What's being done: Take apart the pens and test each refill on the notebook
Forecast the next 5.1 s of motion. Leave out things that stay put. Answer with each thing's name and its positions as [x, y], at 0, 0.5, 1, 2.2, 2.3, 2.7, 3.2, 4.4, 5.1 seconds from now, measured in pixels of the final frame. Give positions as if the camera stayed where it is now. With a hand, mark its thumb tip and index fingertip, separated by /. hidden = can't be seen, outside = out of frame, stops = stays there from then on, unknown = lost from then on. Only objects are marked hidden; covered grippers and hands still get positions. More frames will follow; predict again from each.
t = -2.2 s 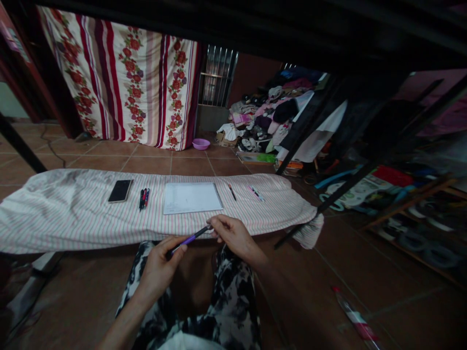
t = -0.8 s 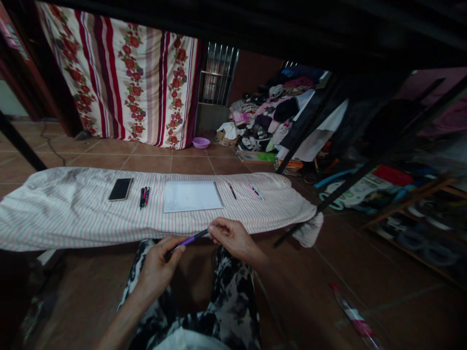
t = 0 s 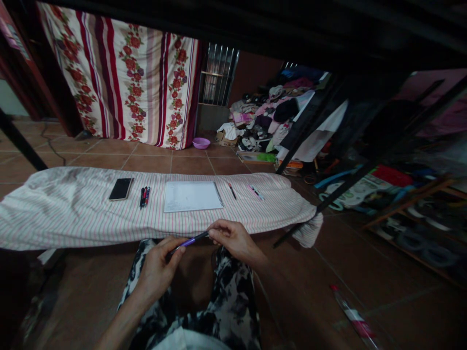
purple and black pen: [187, 243] [186, 241] [188, 240] [174, 242] [173, 242] [175, 244] [175, 245] [178, 247] [196, 251]
left hand: [185, 247]/[192, 240] [185, 246]/[190, 236] [188, 245]/[185, 227] [179, 240]/[178, 239] [179, 240]/[177, 239] [181, 242]/[179, 239] [181, 243]/[179, 241] [186, 244]/[184, 242] [184, 259]/[201, 242]
right hand: [208, 233]/[208, 234] [208, 229]/[206, 227] [210, 225]/[210, 226] [200, 234]/[199, 232] [200, 234]/[199, 233] [201, 234]/[200, 240] [202, 235]/[200, 236] [203, 237]/[202, 238] [211, 228]/[208, 230]

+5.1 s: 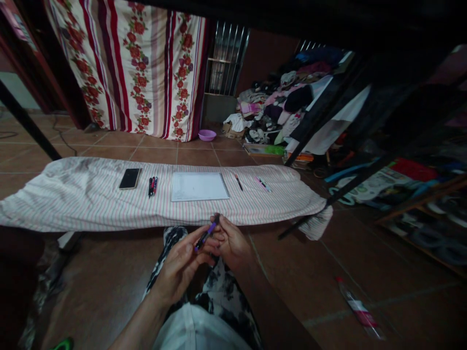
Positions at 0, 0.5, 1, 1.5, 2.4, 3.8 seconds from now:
purple and black pen: [205, 236] [207, 234] [209, 240] [207, 243] [202, 249] [202, 255]
left hand: [194, 242]/[209, 228] [195, 248]/[207, 230] [197, 262]/[207, 236] [191, 271]/[201, 242] [191, 278]/[200, 243] [190, 297]/[201, 249]

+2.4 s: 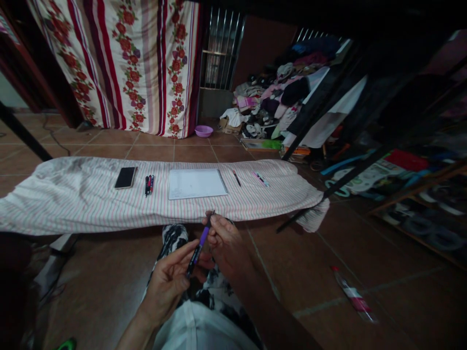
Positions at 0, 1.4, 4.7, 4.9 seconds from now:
purple and black pen: [199, 248] [200, 254] hidden [242, 177]
left hand: [188, 279]/[197, 242] [188, 299]/[199, 248] [206, 199]/[207, 197] [206, 200]/[207, 196]

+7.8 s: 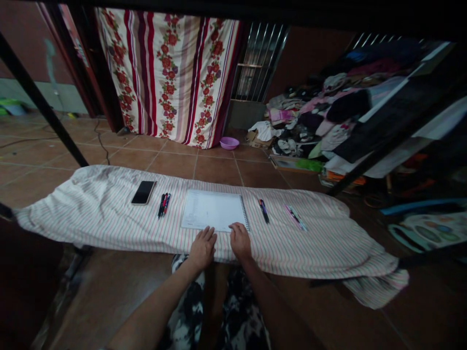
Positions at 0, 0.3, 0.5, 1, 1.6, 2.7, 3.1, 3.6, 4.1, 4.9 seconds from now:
blue pen with red and white top: [167, 203] [167, 203] [167, 203] [169, 201] [172, 203] [201, 230] [208, 252] [209, 258] stops
left hand: [213, 249]/[217, 236] [199, 237]/[204, 230] [183, 227]/[186, 221] [171, 210]/[171, 209] [174, 211]/[174, 211] [218, 239]/[212, 239] [229, 258]/[224, 248] [224, 260]/[224, 251] [226, 262]/[223, 248] [223, 265]/[224, 247]
right hand: [234, 231]/[228, 227] [234, 231]/[228, 227] [235, 231]/[228, 227] [235, 231]/[229, 227] [235, 231]/[229, 228] [228, 250]/[226, 242] [241, 249]/[238, 247] [241, 252]/[238, 247] [239, 251]/[233, 246] [244, 249]/[237, 254]

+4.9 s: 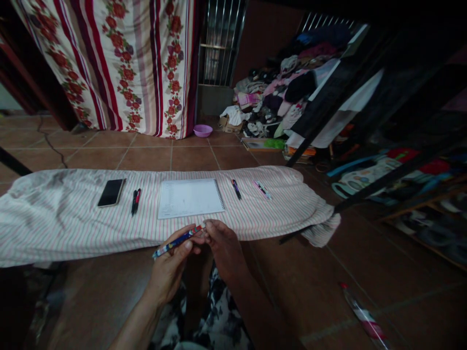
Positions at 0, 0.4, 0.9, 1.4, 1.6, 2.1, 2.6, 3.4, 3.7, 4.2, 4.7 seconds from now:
blue pen with red and white top: [179, 240] [189, 243] [185, 243] [184, 242] [184, 242] [184, 243] [184, 243] [184, 242] [185, 243] [186, 242] [187, 239]
left hand: [190, 241]/[193, 226] [188, 248]/[194, 238] [188, 246]/[192, 234] [187, 247]/[190, 240] [187, 246]/[189, 240] [186, 247]/[189, 243] [187, 246]/[188, 243] [186, 246]/[189, 248] [187, 246]/[191, 249] [189, 245]/[192, 238] [187, 245]/[191, 236]
right hand: [208, 222]/[204, 228] [209, 226]/[206, 228] [205, 228]/[203, 230] [204, 229]/[201, 229] [205, 227]/[200, 227] [204, 229]/[202, 231] [203, 229]/[200, 232] [203, 229]/[199, 233] [204, 231]/[201, 232] [205, 228]/[204, 235] [212, 224]/[211, 231]

